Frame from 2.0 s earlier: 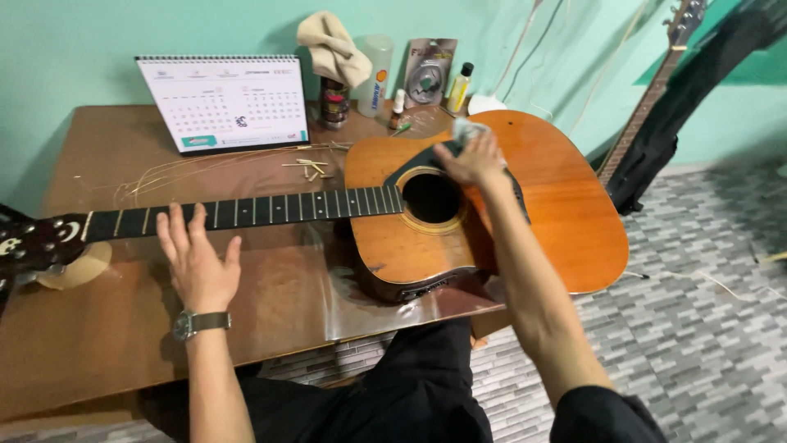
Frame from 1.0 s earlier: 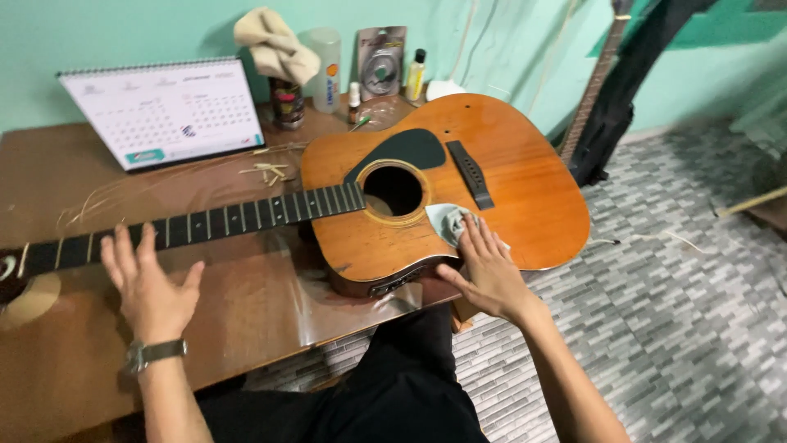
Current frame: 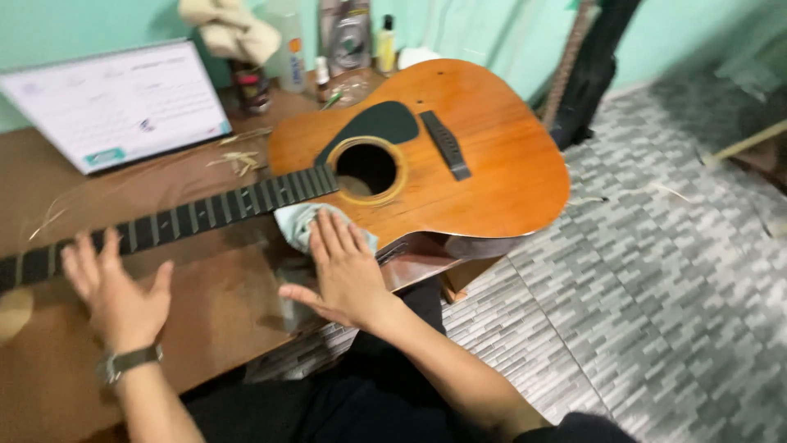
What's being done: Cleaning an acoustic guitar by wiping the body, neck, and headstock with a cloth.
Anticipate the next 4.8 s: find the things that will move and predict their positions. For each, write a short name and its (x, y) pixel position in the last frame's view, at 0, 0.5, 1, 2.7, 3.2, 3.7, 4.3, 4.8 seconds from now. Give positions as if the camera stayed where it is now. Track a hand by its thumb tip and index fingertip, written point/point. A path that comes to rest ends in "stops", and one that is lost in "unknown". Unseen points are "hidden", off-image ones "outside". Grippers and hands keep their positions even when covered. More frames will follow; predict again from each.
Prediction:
pale blue wiping cloth: (307, 225) (450, 146) (487, 78) (525, 111) (521, 106) (524, 111) (385, 232) (485, 201)
right hand: (282, 292)/(312, 222) (418, 170)/(442, 136) (467, 83)/(480, 75) (520, 131)/(520, 115) (523, 114)/(518, 114) (528, 123)/(524, 104) (362, 281)/(362, 241) (449, 223)/(467, 199)

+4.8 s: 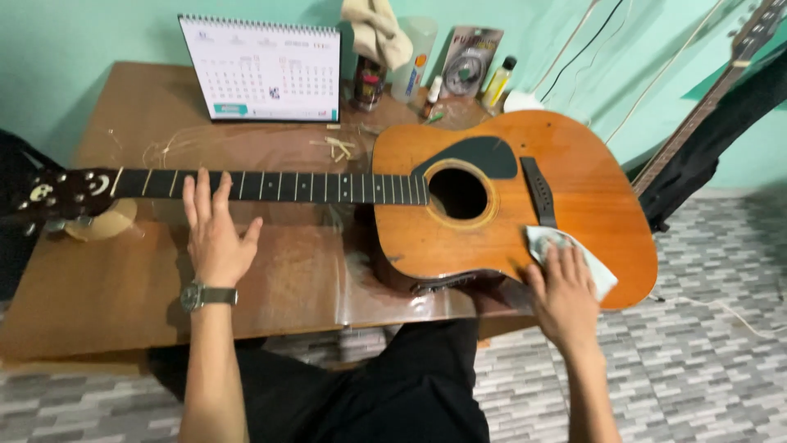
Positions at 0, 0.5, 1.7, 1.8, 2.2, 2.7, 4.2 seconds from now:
pale blue wiping cloth: (568, 253) (575, 141) (435, 139) (490, 137) (448, 134) (591, 127) (510, 229)
right hand: (525, 262)/(547, 245) (562, 150)/(560, 140) (455, 160)/(441, 155) (502, 158)/(494, 155) (463, 154)/(456, 137) (574, 141)/(583, 126) (507, 257)/(511, 239)

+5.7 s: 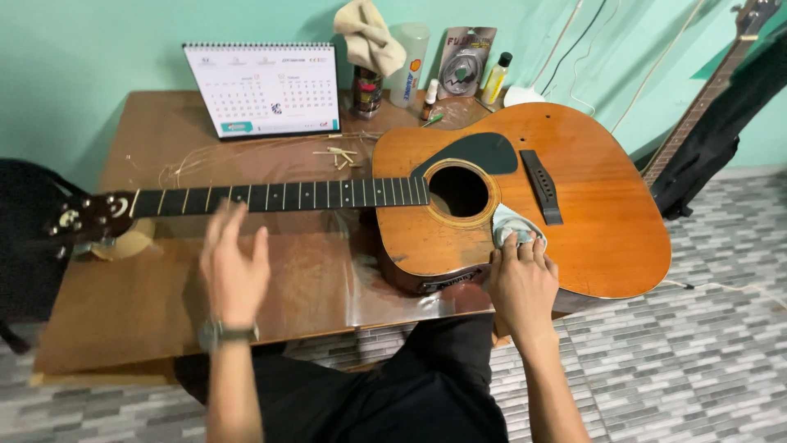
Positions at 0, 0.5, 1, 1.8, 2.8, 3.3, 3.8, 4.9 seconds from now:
pale blue wiping cloth: (515, 229) (515, 227) (520, 226) (517, 226) (387, 229) (232, 194) (226, 190) (196, 192)
right hand: (497, 253)/(512, 236) (496, 249)/(511, 231) (500, 249)/(515, 232) (499, 249)/(514, 231) (409, 248)/(403, 236) (212, 245)/(214, 197) (192, 232)/(215, 183) (148, 239)/(156, 191)

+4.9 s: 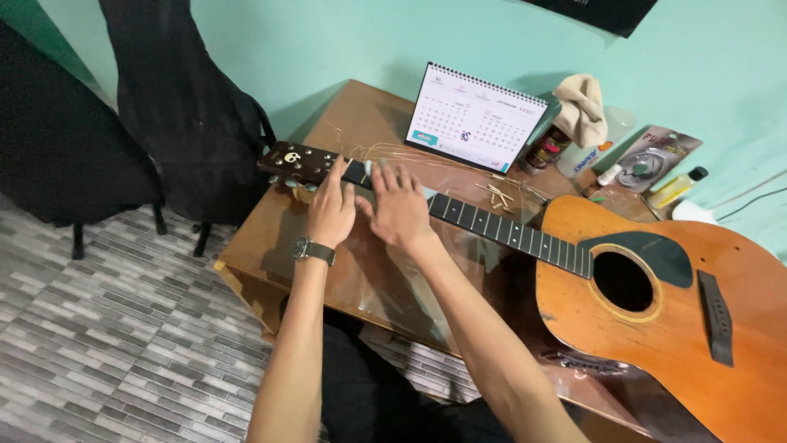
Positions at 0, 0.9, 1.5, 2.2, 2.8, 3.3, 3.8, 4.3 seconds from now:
pale blue wiping cloth: (403, 182) (485, 212) (413, 207) (321, 161) (335, 166) (358, 182) (353, 179) (434, 203)
left hand: (348, 188)/(341, 158) (368, 190)/(353, 169) (380, 275)/(381, 276) (367, 281)/(369, 281) (380, 281)/(381, 274) (376, 283)/(375, 281) (374, 280)/(375, 281) (383, 279)/(379, 273)
right hand: (353, 203)/(373, 168) (454, 245)/(478, 214) (404, 215)/(408, 189) (302, 188)/(331, 156) (326, 178)/(330, 158) (328, 176)/(336, 174) (330, 160)/(349, 169) (456, 234)/(441, 202)

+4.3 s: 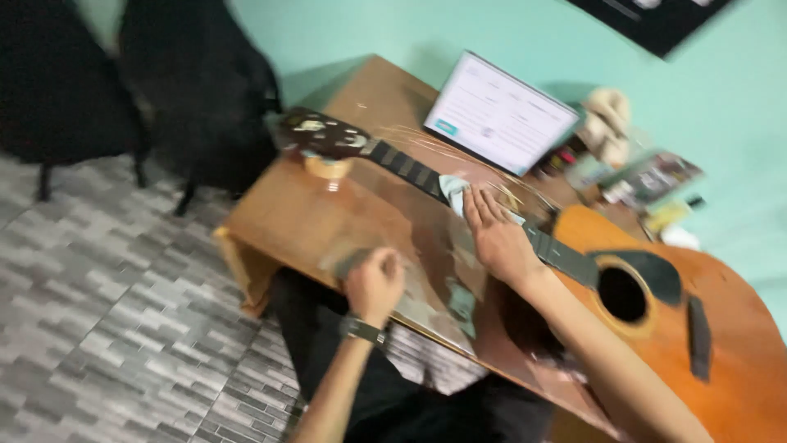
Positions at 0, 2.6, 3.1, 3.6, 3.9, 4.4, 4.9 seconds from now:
orange-topped acoustic guitar: (621, 295) (687, 277) (725, 297) (693, 314) (756, 305) outside outside
pale blue wiping cloth: (459, 193) hidden outside (786, 318) (692, 221) (717, 224) (755, 274)
left hand: (395, 264)/(391, 257) (479, 133)/(479, 143) (458, 160)/(453, 163) (485, 155)/(477, 161) (503, 150)/(484, 154) (510, 148)/(485, 154) (494, 155)/(481, 159)

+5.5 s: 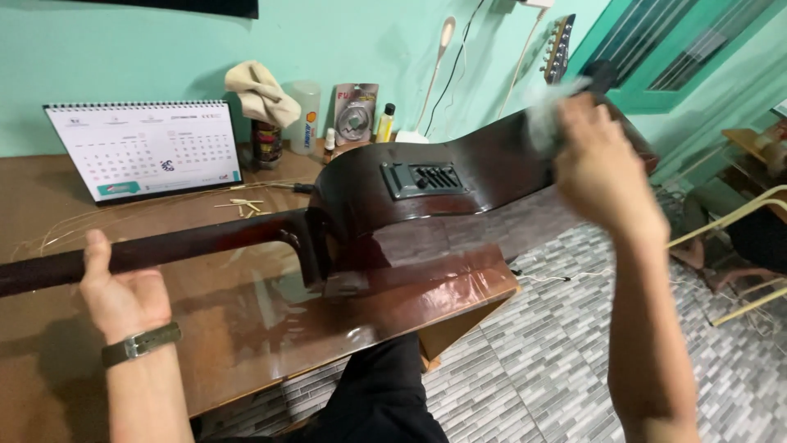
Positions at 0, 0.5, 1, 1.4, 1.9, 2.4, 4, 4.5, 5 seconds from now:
orange-topped acoustic guitar: (412, 203) (417, 212) (417, 202) (421, 206) (426, 220) (436, 210) (428, 225) (431, 238) (458, 238)
pale blue wiping cloth: (553, 114) (528, 140) (615, 153) (662, 160) (547, 192) (409, 244) (660, 130) hidden hidden
left hand: (96, 234)/(91, 242) (89, 230)/(90, 231) (95, 224)/(100, 220) (82, 227)/(82, 226) (86, 228)/(83, 237) (79, 215)/(85, 243) (78, 248)/(84, 276) (103, 258)/(104, 278) (69, 212)/(105, 215)
right hand: (580, 147)/(575, 113) (552, 156)/(543, 131) (639, 188)/(632, 178) (656, 180)/(647, 168) (552, 222)/(549, 187) (401, 293)/(403, 258) (666, 149)/(668, 144) (615, 199)/(590, 204) unknown

